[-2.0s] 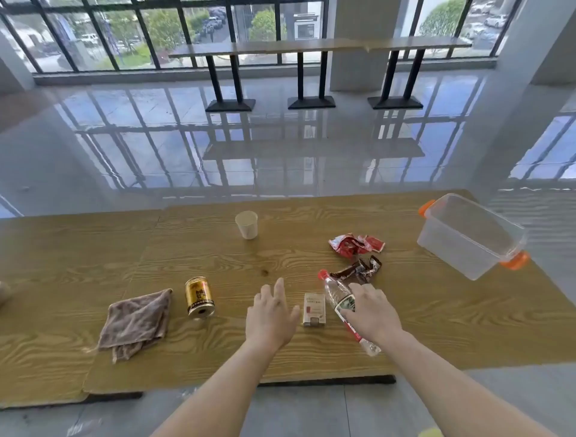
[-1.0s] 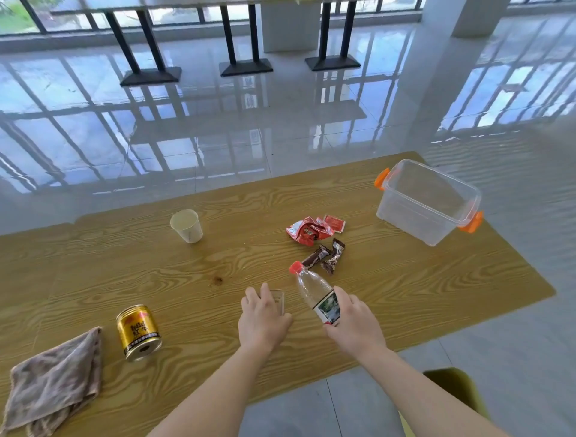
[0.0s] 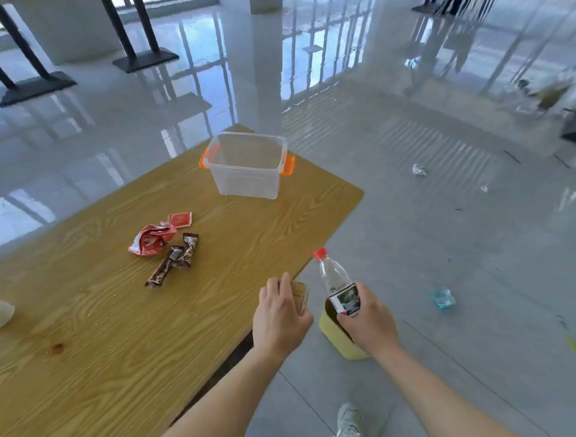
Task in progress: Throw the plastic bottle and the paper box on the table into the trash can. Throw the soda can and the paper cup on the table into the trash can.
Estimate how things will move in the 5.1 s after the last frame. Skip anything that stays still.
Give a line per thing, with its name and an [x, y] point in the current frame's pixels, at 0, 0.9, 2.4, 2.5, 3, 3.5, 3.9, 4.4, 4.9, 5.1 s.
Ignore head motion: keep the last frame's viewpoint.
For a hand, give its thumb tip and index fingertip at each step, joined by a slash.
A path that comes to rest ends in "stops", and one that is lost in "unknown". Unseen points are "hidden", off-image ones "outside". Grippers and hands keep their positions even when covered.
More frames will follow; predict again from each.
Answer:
clear plastic bottle with red cap: [340, 287] [372, 326] [352, 326] stops
small paper box: [298, 296] [352, 311] [367, 323] [367, 323] hidden hidden hidden hidden hidden hidden
paper cup: [4, 314] [4, 314] [4, 314] [4, 314] [4, 314] [4, 314] [4, 314] [4, 314] [4, 314] outside
left hand: [306, 306]/[284, 270] [357, 317]/[347, 306] [358, 305]/[349, 289] [363, 304]/[354, 284] [323, 296]/[309, 262] [130, 358]/[83, 328] outside outside outside outside
right hand: [340, 314]/[350, 286] [376, 325]/[384, 320] [371, 311]/[375, 294] [372, 309]/[377, 290] [350, 281]/[357, 251] [183, 318]/[179, 272] [48, 388]/[42, 342] outside outside outside

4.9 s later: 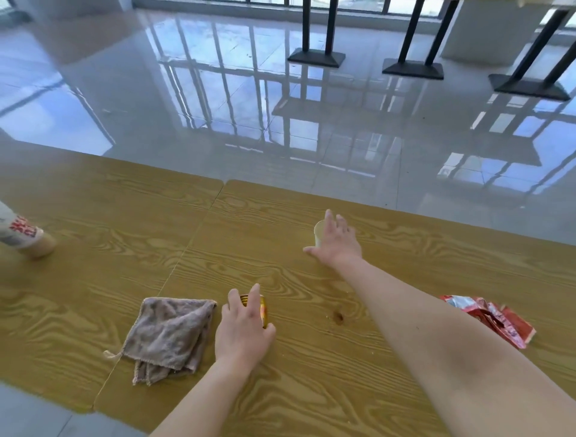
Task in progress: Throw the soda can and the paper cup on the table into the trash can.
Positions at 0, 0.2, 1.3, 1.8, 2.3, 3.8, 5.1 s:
gold soda can: [256, 309] [256, 301] [363, 379] outside outside outside outside
paper cup: [320, 233] [320, 237] [429, 394] outside outside outside outside
left hand: [271, 319]/[253, 280] [272, 308]/[255, 270] [378, 435]/[377, 352] outside outside outside outside
right hand: [306, 248]/[331, 211] [315, 246]/[331, 215] outside/[465, 400] outside outside outside outside

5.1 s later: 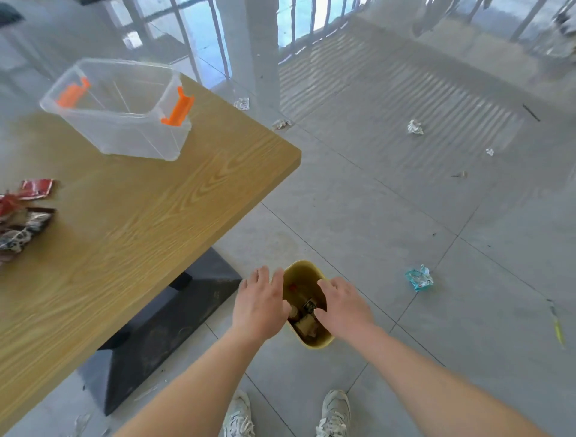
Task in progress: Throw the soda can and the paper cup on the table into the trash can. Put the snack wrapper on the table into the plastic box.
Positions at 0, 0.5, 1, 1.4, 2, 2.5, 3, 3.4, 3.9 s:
clear plastic box with orange latches: [121, 109] [121, 109] [121, 109] [121, 109] [121, 109] [128, 104] [133, 113] [16, 109] outside
left hand: [285, 297]/[279, 268] [230, 308]/[211, 259] [41, 355]/outside outside outside [51, 96]/[37, 87] [58, 108]/[48, 100] outside outside
right hand: [316, 306]/[319, 282] [267, 297]/[270, 256] [137, 303]/[130, 244] [60, 264]/[62, 208] [97, 123]/[123, 99] [148, 89]/[164, 65] [160, 94]/[173, 63] [45, 71]/[55, 46] outside

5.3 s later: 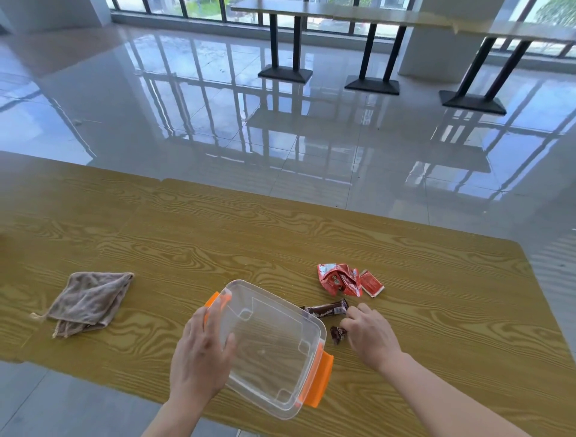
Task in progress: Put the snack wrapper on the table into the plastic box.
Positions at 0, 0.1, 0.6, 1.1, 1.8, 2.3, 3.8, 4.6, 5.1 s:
brown snack bar wrapper: [338, 332] [338, 330] [331, 305] [271, 344] [267, 356] stops
brown snack bar wrapper: [325, 310] [325, 310] [325, 310] [325, 310] [318, 313] [317, 268] [279, 339] stops
crumpled red snack bag: [338, 279] [338, 279] [338, 279] [338, 279] [338, 279] hidden [331, 278] [250, 325] [248, 335]
left hand: [233, 338]/[225, 294] [232, 340]/[225, 295] [231, 339]/[227, 294] [228, 339]/[224, 295] [219, 335]/[224, 292] [216, 334]/[224, 292] [219, 336]/[224, 292] [213, 328]/[221, 293] [216, 327]/[222, 294]
right hand: [357, 326]/[351, 336] [355, 326]/[350, 335] [336, 299]/[339, 305] [277, 333]/[280, 336] [325, 309]/[328, 310] [316, 278]/[318, 272] [333, 291]/[339, 268] [253, 340]/[259, 318] [271, 306]/[268, 294]

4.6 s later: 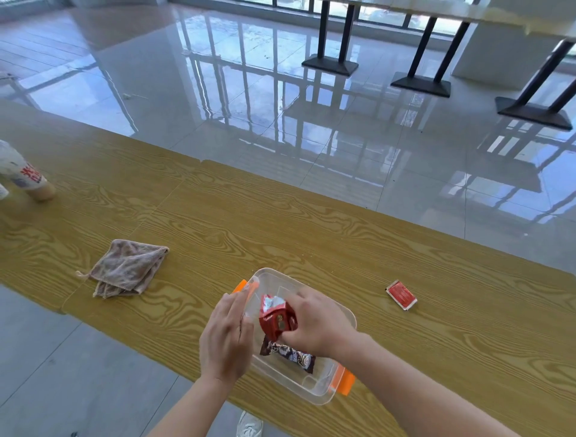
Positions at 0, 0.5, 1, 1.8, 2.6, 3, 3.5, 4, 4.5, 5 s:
clear plastic box with orange latches: [299, 335] [294, 334] [294, 334] [293, 334] [295, 332] [290, 332] [288, 331] [324, 314] [417, 321] [481, 317]
small red sachet: [401, 295] [401, 295] [394, 288] [397, 296] [296, 346] outside stops
left hand: [242, 314]/[253, 281] [246, 314]/[255, 282] [246, 316]/[257, 281] [243, 317]/[256, 281] [244, 315]/[253, 280] [247, 308]/[237, 284] [242, 299]/[249, 303] [284, 281]/[287, 274] [386, 284]/[387, 280] [466, 276]/[465, 273]
right hand: [280, 332]/[287, 311] [303, 302]/[301, 290] [394, 287]/[402, 282] [402, 297]/[406, 283] [310, 329]/[286, 325] [334, 314]/[323, 304] [343, 331]/[351, 327] [391, 321]/[392, 321] [507, 332]/[500, 333] outside

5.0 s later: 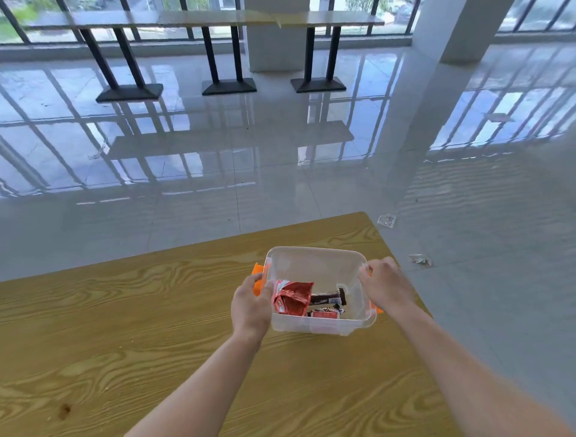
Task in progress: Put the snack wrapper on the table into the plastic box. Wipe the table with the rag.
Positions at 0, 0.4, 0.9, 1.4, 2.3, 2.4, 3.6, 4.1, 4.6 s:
clear plastic box with orange latches: [318, 289] [334, 270] [333, 258] [332, 256] [340, 248] [340, 248] [340, 248] hidden hidden
left hand: [268, 280]/[269, 275] [295, 256]/[291, 251] [304, 250]/[293, 243] [308, 248]/[294, 223] [266, 276]/[243, 241] [250, 285]/[224, 250] outside outside outside
right hand: [368, 265]/[368, 278] [383, 241]/[382, 254] [379, 230]/[377, 233] [368, 241]/[371, 224] [303, 269]/[310, 239] [290, 276]/[296, 242] outside outside outside

